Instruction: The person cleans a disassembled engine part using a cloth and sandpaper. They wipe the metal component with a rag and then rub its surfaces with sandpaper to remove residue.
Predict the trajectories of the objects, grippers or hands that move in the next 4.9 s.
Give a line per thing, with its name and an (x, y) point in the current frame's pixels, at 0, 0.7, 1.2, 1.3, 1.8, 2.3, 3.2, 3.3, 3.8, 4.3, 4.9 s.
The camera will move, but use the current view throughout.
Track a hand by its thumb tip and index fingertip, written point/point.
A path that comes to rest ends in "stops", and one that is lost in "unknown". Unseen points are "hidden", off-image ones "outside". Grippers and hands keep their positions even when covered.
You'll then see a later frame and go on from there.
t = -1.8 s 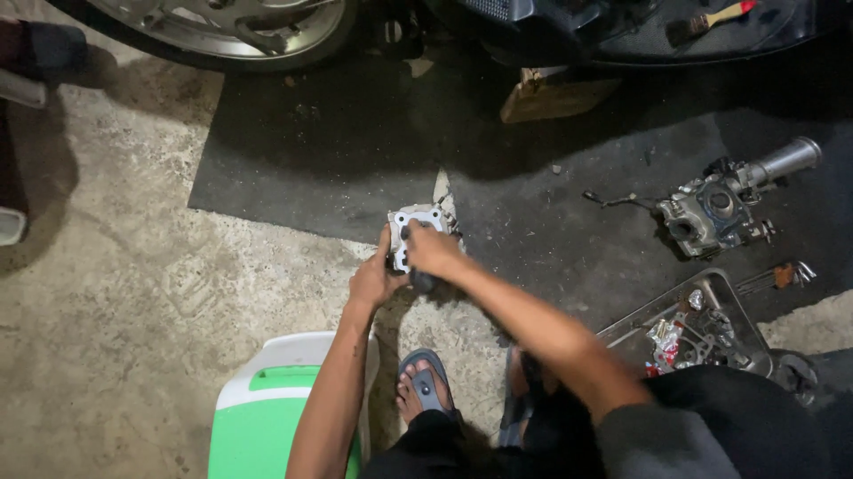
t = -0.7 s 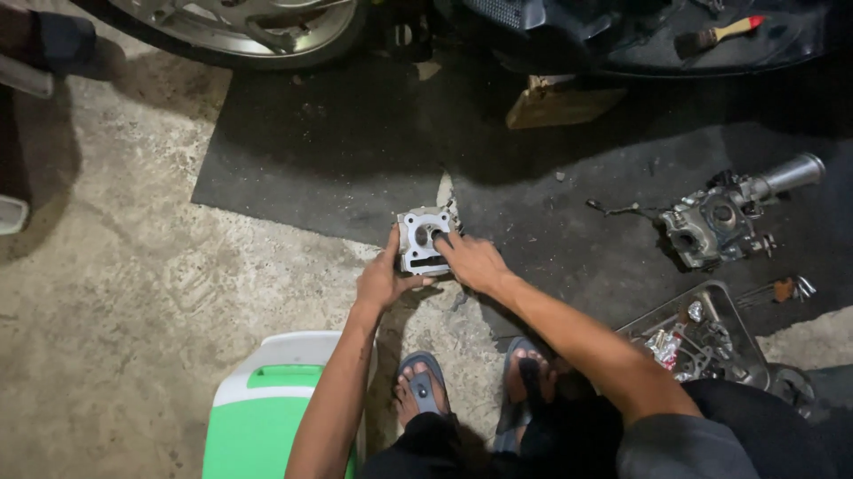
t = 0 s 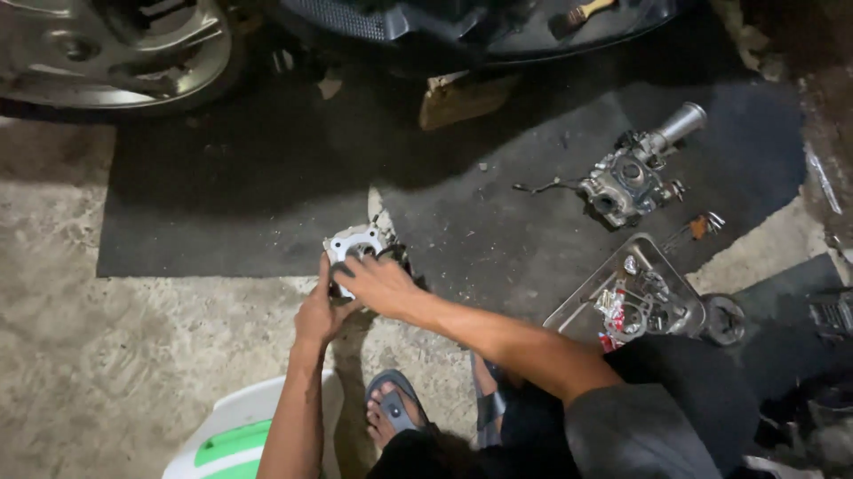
dark gray and yellow rag: (380, 266) (365, 271) (372, 267) (371, 263) (409, 258) (390, 252) (391, 259) (390, 257) (364, 261) (379, 291) (374, 229)
left hand: (366, 301)/(324, 259) (352, 299)/(317, 257) (345, 295)/(312, 258) (342, 295)/(313, 255) (356, 297)/(310, 246) (357, 296)/(315, 248) (361, 299)/(317, 252) (361, 296)/(315, 251) (365, 304)/(331, 271) (358, 304)/(320, 256) (364, 301)/(317, 254)
right hand: (357, 287)/(339, 269) (345, 286)/(326, 272) (341, 288)/(327, 263) (339, 284)/(330, 258) (386, 264)/(386, 244) (372, 264)/(372, 256) (373, 263)/(369, 248) (371, 253)/(370, 241) (343, 278)/(329, 268) (346, 265)/(347, 251) (355, 254)/(338, 247)

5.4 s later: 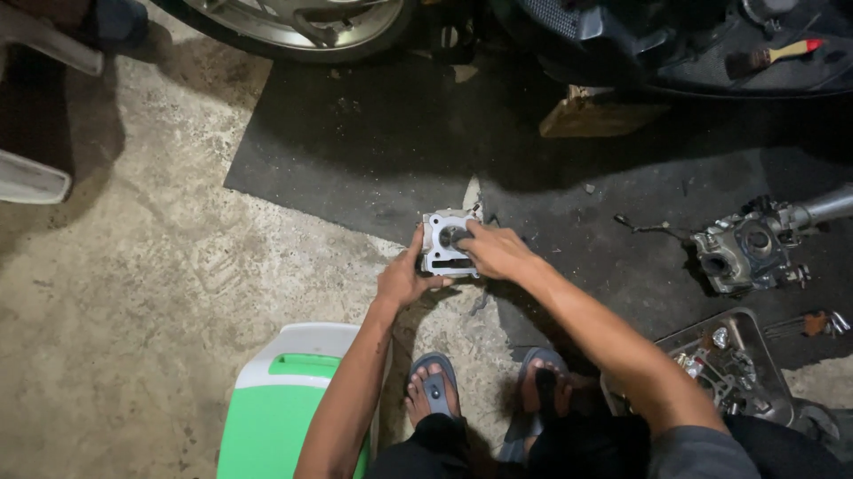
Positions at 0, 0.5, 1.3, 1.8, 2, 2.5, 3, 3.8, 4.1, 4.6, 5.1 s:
silver engine cylinder head: (450, 245) (452, 244) (451, 242) (451, 241) (454, 240) (448, 239) (442, 239) (450, 229) (462, 252) (465, 262) (476, 246)
dark gray and yellow rag: (477, 239) (473, 242) (476, 231) (476, 244) (510, 250) (586, 279) (569, 264) stops
left hand: (452, 283)/(422, 227) (449, 280)/(421, 227) (452, 280)/(422, 226) (450, 279)/(422, 223) (449, 276)/(420, 225) (444, 272)/(414, 221) (428, 276)/(406, 218) (465, 256)/(421, 206) (470, 242)/(430, 229) (458, 235)/(426, 233) (495, 277)/(448, 223)
right hand: (471, 252)/(467, 251) (467, 252)/(461, 251) (471, 236)/(470, 230) (464, 258)/(453, 249) (509, 251)/(500, 246) (589, 284)/(579, 262) (506, 253)/(515, 249) (478, 225)/(485, 217) (489, 235)/(501, 234) (494, 229)/(500, 251) (503, 218)/(502, 242)

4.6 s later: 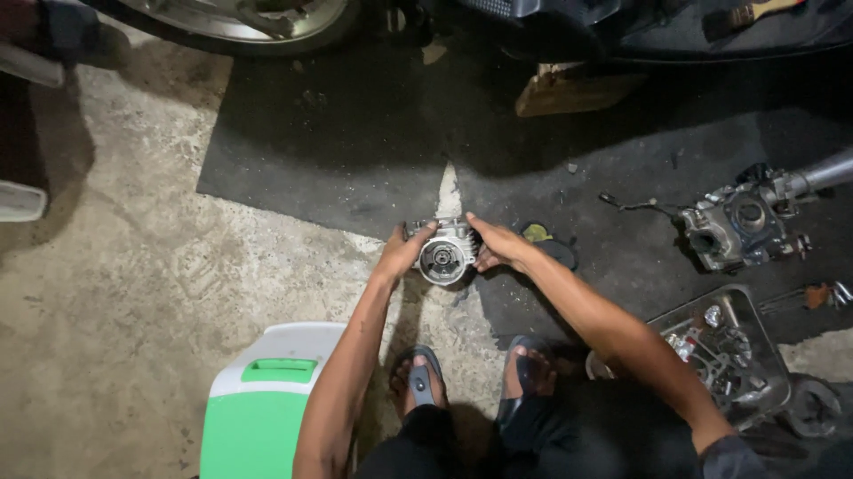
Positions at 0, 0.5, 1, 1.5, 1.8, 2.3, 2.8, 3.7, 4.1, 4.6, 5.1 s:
silver engine cylinder head: (444, 251) (451, 234) (448, 231) (443, 230) (445, 231) (445, 232) (444, 235) (447, 236) stops
dark gray and yellow rag: (549, 247) (549, 247) (549, 247) (532, 264) (518, 251) (458, 214) (466, 221) (467, 224) (464, 220) (480, 227) (459, 239)
left hand: (433, 225)/(404, 225) (467, 264)/(419, 214) (460, 258)/(412, 211) (457, 258)/(408, 210) (458, 261)/(410, 212) (460, 266)/(415, 211) (450, 262)/(415, 213) (464, 266)/(412, 210) (462, 271)/(416, 213) stops
right hand: (468, 215)/(480, 237) (478, 203)/(483, 227) (499, 228)/(512, 214) (532, 251)/(540, 247) (529, 231)/(524, 234) (460, 255)/(445, 239) (447, 256)/(448, 234) (471, 230)/(460, 208) (465, 261)/(449, 250) (465, 257)/(471, 246) (448, 234)/(450, 224)

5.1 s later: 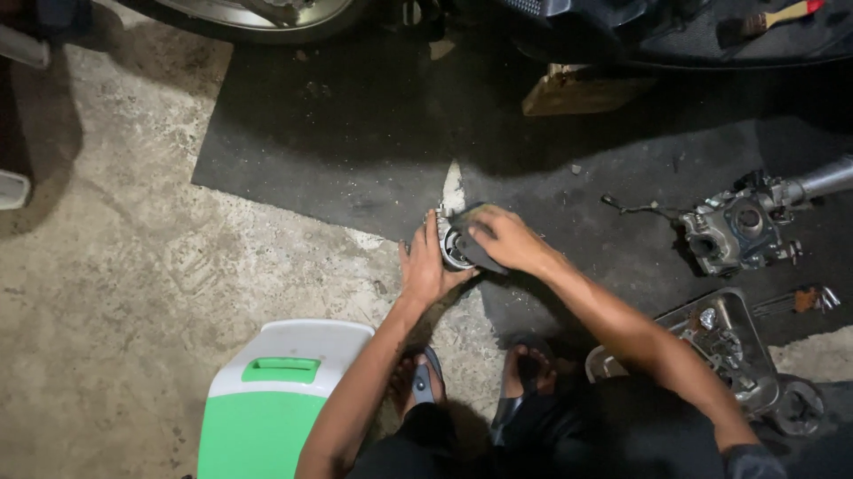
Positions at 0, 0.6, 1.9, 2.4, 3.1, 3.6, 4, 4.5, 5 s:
dark gray and yellow rag: (478, 237) (479, 230) (480, 229) (482, 229) (535, 242) (542, 243) stops
right hand: (465, 231)/(466, 220) (469, 254)/(465, 242) (463, 244)/(473, 236) (486, 263)/(468, 238) (528, 242)/(539, 224) (469, 247)/(471, 236) (467, 245)/(473, 239) (471, 250)/(469, 236) (472, 262)/(475, 260)

